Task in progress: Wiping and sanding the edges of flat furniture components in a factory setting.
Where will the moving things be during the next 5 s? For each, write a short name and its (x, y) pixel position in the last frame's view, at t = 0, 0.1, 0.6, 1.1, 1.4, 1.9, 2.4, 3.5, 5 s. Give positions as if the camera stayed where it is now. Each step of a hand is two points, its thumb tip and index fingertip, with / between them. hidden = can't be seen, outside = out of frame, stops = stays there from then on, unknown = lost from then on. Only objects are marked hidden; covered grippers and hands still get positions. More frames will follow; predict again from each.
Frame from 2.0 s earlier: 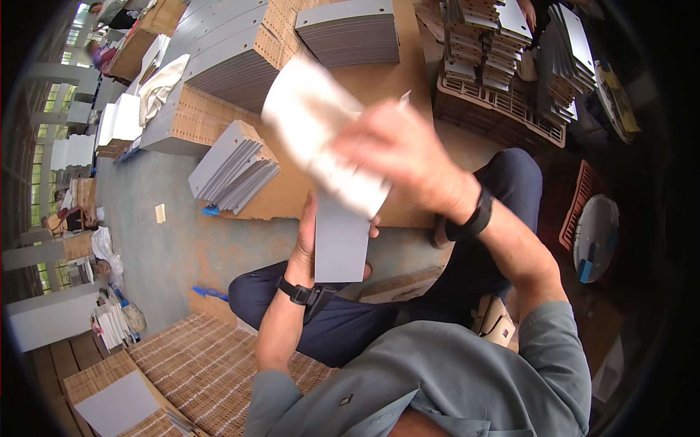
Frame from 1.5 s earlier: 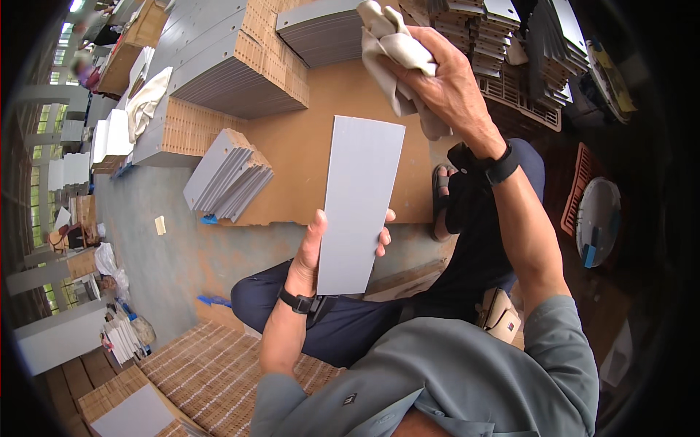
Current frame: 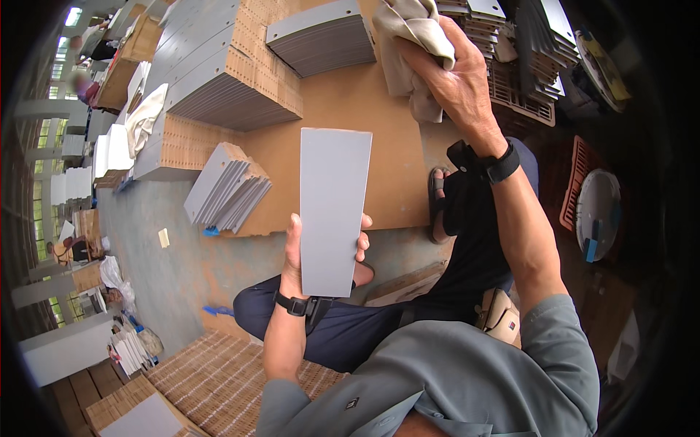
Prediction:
grey rectangular panel: (331, 211) (334, 210) (341, 212) (281, 189) (279, 189) (292, 171) (298, 168) (138, 301) outside
white wiping cloth: (413, 46) (413, 49) (318, 126) (367, 264) (358, 189) (281, 215) (265, 202) (330, 91) (346, 143)
left hand: (282, 216)/(353, 202) (284, 215)/(355, 202) (298, 189)/(355, 180) (240, 194)/(289, 159) (236, 196)/(284, 160) (270, 190)/(304, 168) (273, 200)/(301, 183) (137, 297)/(109, 293) (197, 219)/(180, 194)
right hand: (400, 50)/(407, 24) (395, 62)/(404, 29) (339, 147)/(318, 130) (385, 269)/(375, 268) (380, 211)/(361, 195) (324, 238)/(302, 234) (310, 221)/(286, 220) (334, 100)/(326, 80) (352, 154)/(347, 137)

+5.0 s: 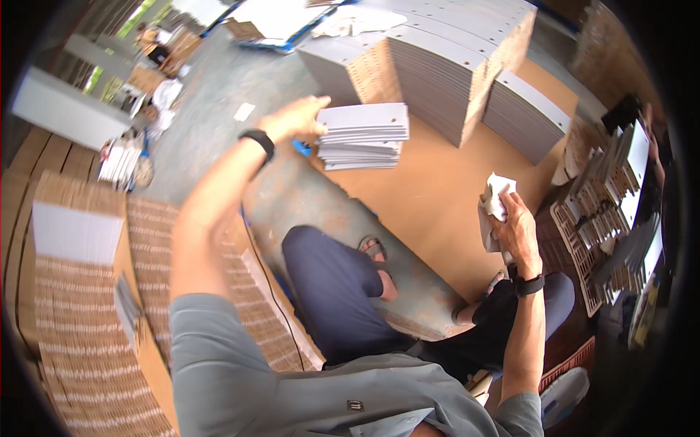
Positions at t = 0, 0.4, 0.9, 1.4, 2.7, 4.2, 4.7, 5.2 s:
grey rectangular panel: (363, 116) (374, 118) (437, 202) (437, 222) (429, 185) (458, 259) (451, 247) (387, 182)
white wiping cloth: (495, 208) (495, 214) (443, 235) (485, 197) (490, 208) (492, 203) (485, 192) (423, 267)
left hand: (325, 133)/(328, 100) (356, 141)/(358, 109) (438, 218)/(419, 182) (420, 189)/(451, 203) (391, 151)/(441, 161) (452, 223)/(477, 259) (441, 206)/(472, 232) (347, 136)/(406, 146)
right hand: (491, 218)/(499, 205) (491, 218)/(499, 205) (452, 205)/(450, 200) (478, 215)/(492, 195) (494, 240)/(503, 217) (520, 188)/(519, 181) (493, 216)/(507, 195) (437, 288)/(428, 275)

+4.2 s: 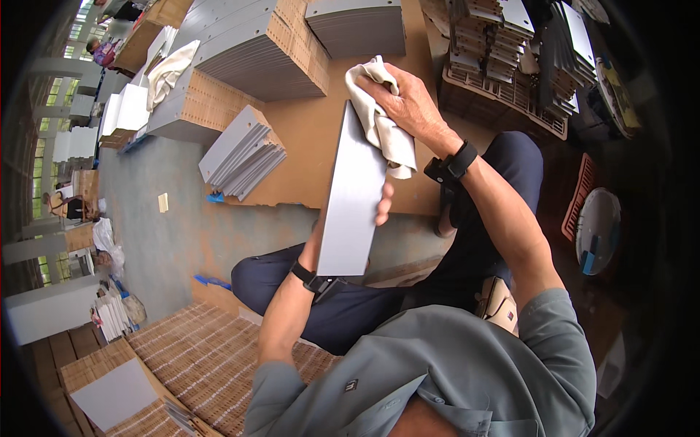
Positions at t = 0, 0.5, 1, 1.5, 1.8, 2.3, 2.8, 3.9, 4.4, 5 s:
grey rectangular panel: (353, 194) (344, 187) (234, 183) (217, 188) (244, 171) (359, 136) (362, 134) (289, 102) (248, 128) (252, 125)
white wiping cloth: (380, 115) (364, 111) (370, 215) (360, 213) (362, 178) (381, 167) stops
blue sanding block: (594, 244) (594, 244) (594, 244) (594, 244) (594, 244) (594, 244) (594, 244) (556, 120) (322, 203) (324, 191)
left hand: (331, 167)/(384, 177) (310, 162)/(361, 157) (188, 180)/(236, 145) (171, 189)/(213, 145) (200, 175)/(241, 134) (319, 116)/(370, 114) (336, 107)/(377, 106) (245, 95)/(301, 71) (201, 131)/(238, 93) (203, 125)/(248, 88)
right hand: (361, 84)/(363, 78) (362, 128)/(353, 101) (375, 229)/(355, 225) (363, 223)/(345, 217) (368, 195)/(352, 164) (553, 199)/(563, 182) (582, 273)/(586, 276) (554, 136)/(565, 109) (344, 215)/(337, 190) (346, 201)/(336, 179)

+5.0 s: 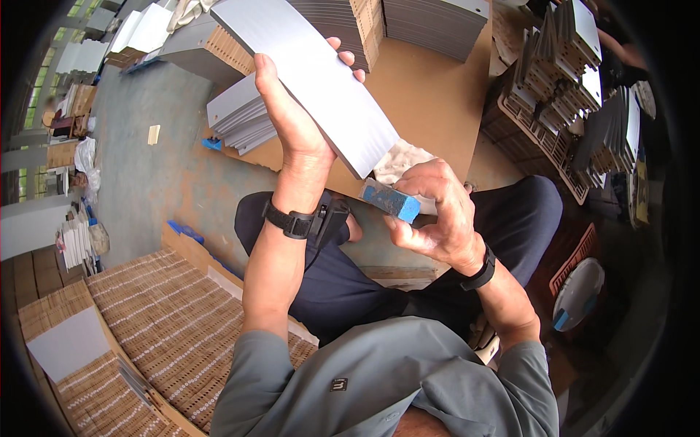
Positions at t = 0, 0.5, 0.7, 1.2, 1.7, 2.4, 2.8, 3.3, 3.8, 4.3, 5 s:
grey rectangular panel: (312, 83) (310, 86) (310, 86) (307, 87) (312, 87) (314, 87) (341, 96) (348, 89) (404, 116) (495, 138) (249, 150)
blue sanding block: (390, 201) (389, 206) (385, 201) (384, 205) (389, 202) (385, 208) (362, 241) (517, 208) (586, 306) (573, 308) hidden
right hand: (396, 211)/(404, 189) (393, 215)/(401, 194) (393, 213)/(398, 190) (392, 213)/(395, 193) (395, 213)/(401, 191) (390, 224)/(396, 198) (372, 257)/(371, 232) (526, 217)/(531, 181) (582, 309)/(586, 309) (570, 306)/(573, 307) (472, 73)/(464, 50)

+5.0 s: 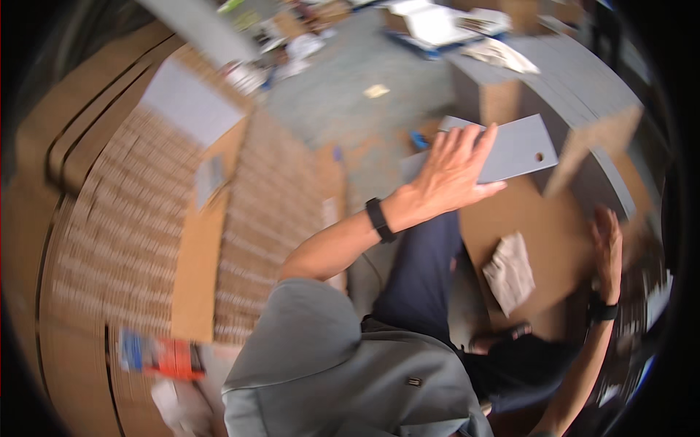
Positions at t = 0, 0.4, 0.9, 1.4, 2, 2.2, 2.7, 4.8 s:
grey rectangular panel: (492, 153) (215, 158) (195, 185) (201, 184) stops
grey rectangular panel: (462, 131) (462, 131) (462, 131) (462, 131) (484, 145) (489, 142) (511, 204) (513, 192)
white wiping cloth: (510, 273) (504, 269) (504, 272) (496, 278) (528, 266) (530, 251) (515, 240) (494, 217)
left hand: (489, 186)/(482, 124) (231, 138)/(203, 139) (206, 168)/(192, 181) (383, 163)/(386, 130) (461, 153)/(471, 132) (486, 168)/(482, 141) (517, 208)/(506, 197) (507, 200)/(514, 215)
right hand: (590, 227)/(595, 210) (502, 264)/(516, 250) (502, 270)/(518, 258) (496, 273)/(506, 263) (531, 265)/(535, 249) (540, 245)/(546, 236) (541, 215)/(530, 209) (496, 239)/(498, 221)

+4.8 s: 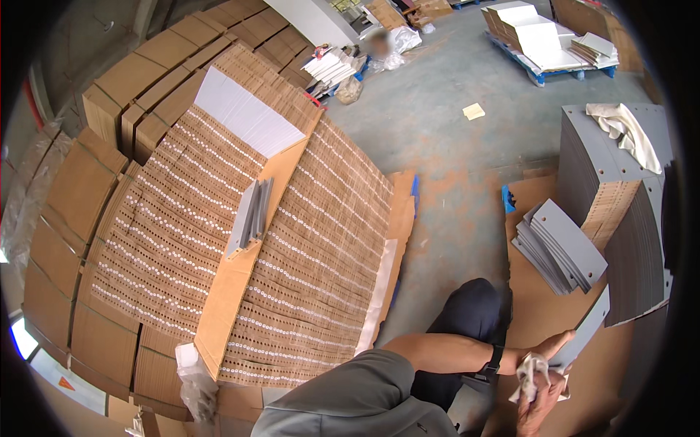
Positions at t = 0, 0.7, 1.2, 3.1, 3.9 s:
grey rectangular panel: (580, 333) (590, 320) (565, 402) (583, 354) (585, 343)
white wiping cloth: (535, 378) (584, 389) (604, 390) hidden (592, 402)
left hand: (570, 337)/(568, 354) (589, 313)/(595, 335) (575, 383)/(569, 401) (573, 345)/(582, 368) (577, 328)/(591, 349)
right hand: (527, 388)/(541, 371) (594, 386)/(601, 381) (610, 385)/(621, 377) unknown

